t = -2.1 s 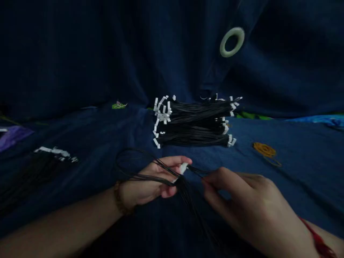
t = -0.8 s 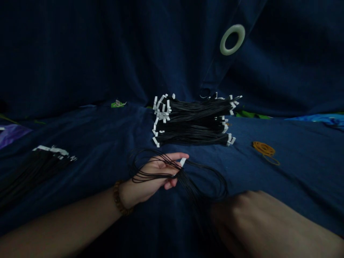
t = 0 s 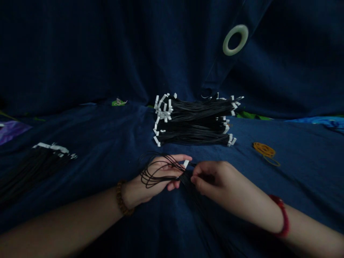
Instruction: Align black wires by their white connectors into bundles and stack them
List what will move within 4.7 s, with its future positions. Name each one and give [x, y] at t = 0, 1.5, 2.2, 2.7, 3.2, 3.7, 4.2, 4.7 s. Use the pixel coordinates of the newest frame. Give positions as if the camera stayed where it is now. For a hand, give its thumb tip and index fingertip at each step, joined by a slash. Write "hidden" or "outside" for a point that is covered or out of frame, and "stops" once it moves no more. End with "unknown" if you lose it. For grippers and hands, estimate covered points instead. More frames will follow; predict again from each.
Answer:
looped bundle of black wires with white connectors: [181, 177] [181, 180] [181, 181] [183, 184] [179, 175] [183, 177] [181, 174] [181, 174]
left hand: [186, 171]/[189, 159] [186, 179]/[193, 162] [189, 178]/[194, 161] [187, 177]/[196, 165] [184, 173]/[189, 156] [186, 175]/[192, 157] [186, 171]/[190, 157] [185, 174]/[191, 158]
right hand: [197, 178]/[194, 187] [209, 182]/[206, 184] [206, 180]/[205, 184] [203, 178]/[203, 183] [245, 226]/[240, 238] [202, 187]/[194, 197] [222, 168]/[214, 177] [244, 138]/[231, 148]

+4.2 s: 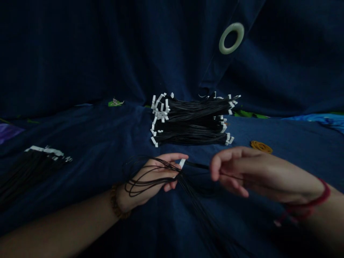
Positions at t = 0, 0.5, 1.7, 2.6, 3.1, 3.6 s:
right hand: [219, 169]/[211, 178] [240, 138]/[228, 148] [213, 186]/[208, 191] [234, 207]/[228, 221] [189, 184]/[188, 190] [192, 184]/[193, 189]

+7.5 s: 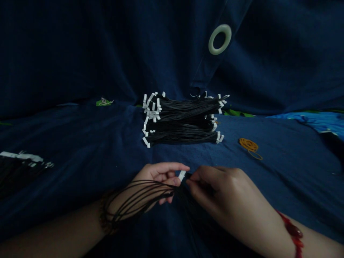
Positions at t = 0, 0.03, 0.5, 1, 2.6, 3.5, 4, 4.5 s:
looped bundle of black wires with white connectors: [176, 189] [176, 189] [172, 182] [168, 179] [168, 174] [173, 180] [170, 179] [172, 182]
left hand: [183, 182]/[189, 169] [184, 182]/[189, 169] [175, 176]/[183, 162] [173, 175]/[177, 159] [171, 169]/[174, 154] [176, 177]/[182, 159] [176, 174]/[180, 159] unknown
right hand: [193, 184]/[194, 190] [193, 184]/[194, 190] [207, 183]/[200, 172] [202, 166]/[201, 163] unknown

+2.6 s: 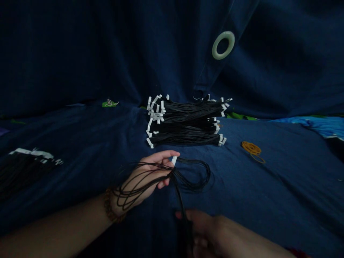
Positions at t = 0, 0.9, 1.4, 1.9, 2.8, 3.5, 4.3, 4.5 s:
looped bundle of black wires with white connectors: [171, 173] [176, 180] [174, 178] [176, 181] [177, 185] [178, 186] [179, 191] [179, 186]
left hand: [174, 169]/[178, 154] [179, 176]/[186, 160] [179, 174]/[183, 160] unknown

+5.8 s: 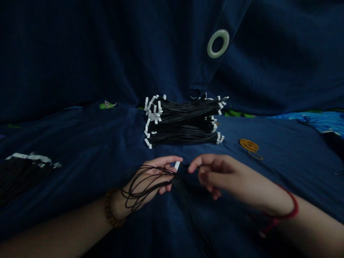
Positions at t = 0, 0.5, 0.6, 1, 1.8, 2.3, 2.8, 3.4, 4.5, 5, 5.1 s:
looped bundle of black wires with white connectors: [174, 178] [173, 177] [173, 179] [174, 183] [173, 184] [176, 189] [172, 177] [175, 180] stops
left hand: [176, 175]/[180, 160] [177, 176]/[180, 160] [177, 176]/[180, 161] [177, 179]/[183, 163] [176, 177]/[183, 163] [182, 180]/[188, 169] [175, 175]/[177, 158] [181, 172]/[184, 160] [180, 173]/[184, 161] [178, 172]/[182, 159] [176, 173]/[181, 159]
right hand: [203, 177]/[194, 176] [249, 123]/[243, 127] [210, 164]/[209, 172] [201, 183]/[198, 189] [199, 185]/[197, 192] [197, 183]/[196, 190] [215, 208]/[212, 221] [187, 187]/[184, 199] [185, 192]/[180, 199] [197, 185]/[188, 186] [210, 178]/[203, 186]

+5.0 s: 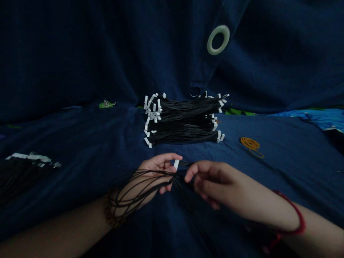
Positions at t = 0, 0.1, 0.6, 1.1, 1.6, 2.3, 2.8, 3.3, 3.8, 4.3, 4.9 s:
looped bundle of black wires with white connectors: [173, 178] [173, 178] [172, 177] [173, 182] [173, 183] [175, 187] [176, 186] [171, 173] [171, 174] [172, 176] [172, 177]
left hand: [178, 171]/[182, 158] [176, 171]/[181, 157] [174, 174]/[180, 158] [177, 175]/[182, 161] [176, 178]/[182, 161] [181, 176]/[187, 166] [183, 178]/[188, 165] [174, 169]/[175, 154] [175, 169]/[176, 155] [175, 172]/[177, 157] [176, 172]/[179, 158]
right hand: [198, 184]/[188, 184] [210, 176]/[203, 184] [292, 117]/[265, 110] [202, 185]/[197, 191] [201, 187]/[197, 193] [203, 187]/[202, 195] [196, 182]/[192, 187] [211, 192]/[209, 197] [193, 190]/[187, 196] [222, 163]/[216, 169] [210, 168]/[211, 177]

